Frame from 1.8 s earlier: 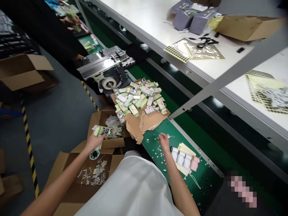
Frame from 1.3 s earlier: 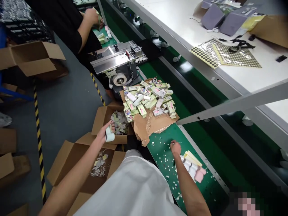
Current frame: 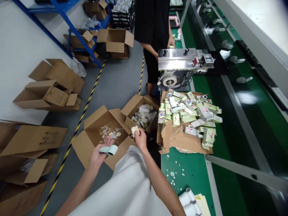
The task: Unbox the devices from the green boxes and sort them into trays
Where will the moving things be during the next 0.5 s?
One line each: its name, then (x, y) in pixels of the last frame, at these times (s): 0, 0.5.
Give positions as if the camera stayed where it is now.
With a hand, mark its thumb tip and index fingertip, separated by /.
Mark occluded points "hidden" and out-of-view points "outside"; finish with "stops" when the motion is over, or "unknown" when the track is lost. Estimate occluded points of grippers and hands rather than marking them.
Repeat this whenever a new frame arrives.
mint green handheld fan: (108, 150) (103, 160)
left hand: (106, 146)/(102, 140) (102, 150)/(96, 147)
right hand: (133, 132)/(132, 130) (122, 132)/(121, 137)

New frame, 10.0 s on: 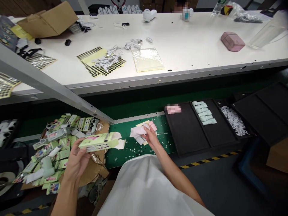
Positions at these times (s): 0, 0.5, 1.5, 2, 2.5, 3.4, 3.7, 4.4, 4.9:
green product box: (100, 142) (94, 157) (124, 130) (118, 131) (119, 124) (121, 143) (105, 148) (109, 150) (114, 149)
pink handheld fan: (140, 130) (144, 131) (133, 139) (133, 144) (135, 142) (146, 123) (143, 128) (139, 127) (139, 125)
white foam sleeve: (140, 130) (141, 132) (129, 141) (127, 146) (130, 145) (140, 123) (139, 129) (133, 128) (132, 127)
left hand: (88, 145)/(86, 139) (76, 151)/(85, 146) (121, 137)/(123, 134) (114, 139)/(115, 137) (112, 134)/(112, 131) (114, 152)/(115, 144) (103, 158)/(103, 150) (107, 160)/(107, 154) (109, 162)/(105, 162)
right hand: (144, 127)/(144, 125) (145, 128)/(145, 127) (132, 134)/(129, 134) (136, 132)/(130, 136) (123, 153)/(123, 147) (145, 114)/(137, 115) (142, 119)/(139, 121) (132, 122)/(130, 124) (139, 114)/(137, 116)

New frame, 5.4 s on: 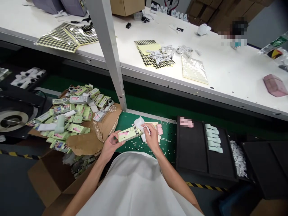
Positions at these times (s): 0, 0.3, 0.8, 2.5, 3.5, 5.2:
green product box: (130, 133) (128, 140) (127, 150) hidden hidden hidden
white foam sleeve: (140, 123) (142, 134) hidden hidden hidden hidden
white lanyard: hidden hidden hidden (158, 132) (164, 141) hidden
left hand: (125, 141)/(116, 140) (123, 146)/(115, 146) (125, 156)/(122, 149) unknown
right hand: (145, 128)/(141, 127) (143, 142)/(138, 136) (130, 160)/(122, 158) (158, 134)/(158, 131) (164, 142)/(166, 143) (152, 142)/(150, 141)

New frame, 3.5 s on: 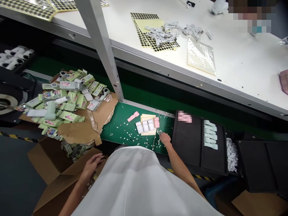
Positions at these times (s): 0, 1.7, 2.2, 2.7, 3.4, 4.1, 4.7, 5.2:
pink handheld fan: (133, 116) (133, 116) (133, 116) (133, 116) (147, 113) (186, 124) (184, 123) (182, 123)
small pink fan base: (157, 122) (157, 122) (156, 121) (162, 121) (158, 123) stops
right hand: (159, 135)/(161, 136) (146, 134)/(145, 133) (155, 126)/(158, 122) (162, 124)/(163, 124) (162, 135)/(162, 133) (187, 127)/(185, 122) (183, 125)/(182, 121) (162, 140)/(161, 138)

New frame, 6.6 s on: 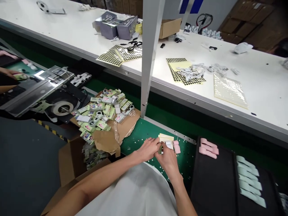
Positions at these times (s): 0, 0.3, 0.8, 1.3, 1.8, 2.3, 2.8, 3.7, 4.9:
green product box: (159, 147) (155, 151) (154, 151) (152, 151) (154, 150) (150, 151) (147, 145) (153, 145) (120, 155)
left hand: (155, 149)/(160, 148) (155, 159)/(157, 147) (153, 157)/(153, 149) (152, 154)/(151, 148) (153, 156)/(150, 148) (151, 162)/(154, 155) unknown
right hand: (157, 150)/(159, 142) (158, 155)/(158, 142) (165, 149)/(161, 142) (158, 158)/(155, 150) (160, 159)/(158, 155) (153, 153)/(154, 155) (155, 145)/(152, 147) (158, 141)/(153, 143) (157, 142)/(157, 141)

